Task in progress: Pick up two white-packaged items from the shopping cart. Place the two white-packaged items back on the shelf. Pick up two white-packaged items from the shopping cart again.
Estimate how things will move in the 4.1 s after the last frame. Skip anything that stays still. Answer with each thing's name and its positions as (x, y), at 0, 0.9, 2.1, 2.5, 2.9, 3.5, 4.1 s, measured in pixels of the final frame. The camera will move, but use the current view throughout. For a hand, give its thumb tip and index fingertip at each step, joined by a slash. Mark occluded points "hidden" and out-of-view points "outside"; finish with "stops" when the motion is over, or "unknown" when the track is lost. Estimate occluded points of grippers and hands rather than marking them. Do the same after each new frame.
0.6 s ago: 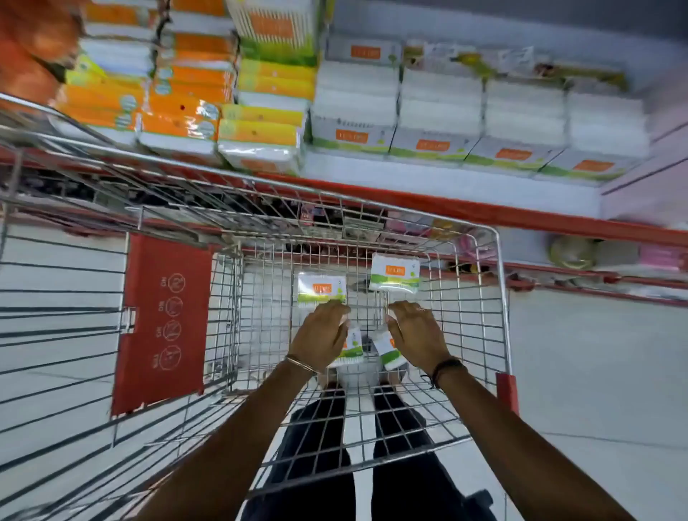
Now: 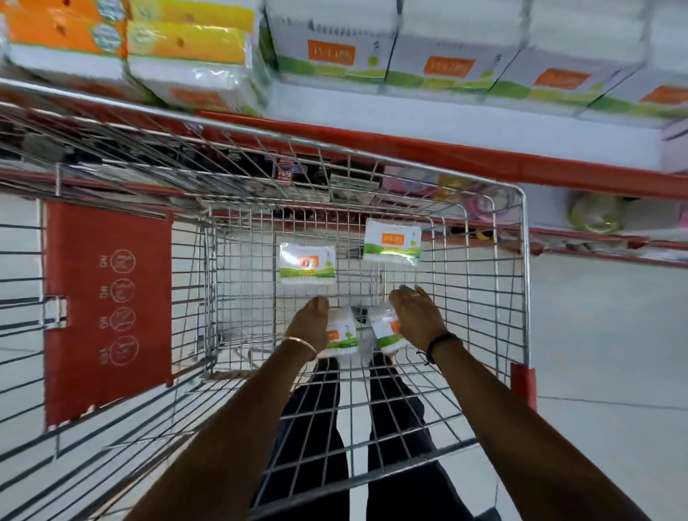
white cotton bud pack with orange label: (337, 333) (343, 244) (344, 76) (328, 74) stops
white cotton bud pack with orange label: (389, 328) (447, 246) (455, 86) (457, 93) stops
white cotton bud pack with orange label: (307, 263) (307, 263) (307, 263) (307, 263) (307, 263) (316, 274) (351, 265)
white cotton bud pack with orange label: (392, 242) (392, 242) (392, 242) (392, 242) (392, 242) (381, 259) (423, 255)
left hand: (326, 335)/(323, 304) (313, 266)/(328, 212) (304, 91)/(336, 39) (293, 217)/(308, 199) (305, 280)/(302, 235) (302, 279)/(306, 251) (324, 281)/(341, 238)
right hand: (401, 322)/(393, 296) (462, 265)/(452, 206) (489, 88)/(483, 33) (428, 224)/(422, 212) (391, 254)/(400, 219) (396, 270)/(392, 238) (446, 276)/(438, 228)

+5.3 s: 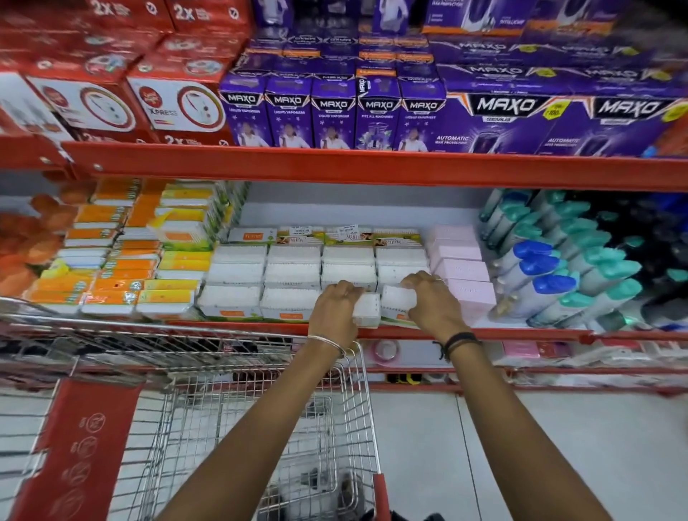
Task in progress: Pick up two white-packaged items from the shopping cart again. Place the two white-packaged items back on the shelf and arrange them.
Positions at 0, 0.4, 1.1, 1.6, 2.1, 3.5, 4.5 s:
white cotton bud pack with orange label: (360, 308) (359, 301) (350, 302) stops
left hand: (342, 320)/(361, 284) (348, 311)/(362, 281) (350, 307)/(334, 319) (356, 295)/(348, 305) (293, 303)/(292, 316) (231, 269)/(223, 262) (282, 272)/(277, 248)
right hand: (418, 311)/(404, 282) (415, 305)/(398, 280) (406, 304)/(422, 315) (406, 296)/(404, 304) (363, 307)/(363, 316) (280, 275)/(297, 267) (349, 265)/(361, 248)

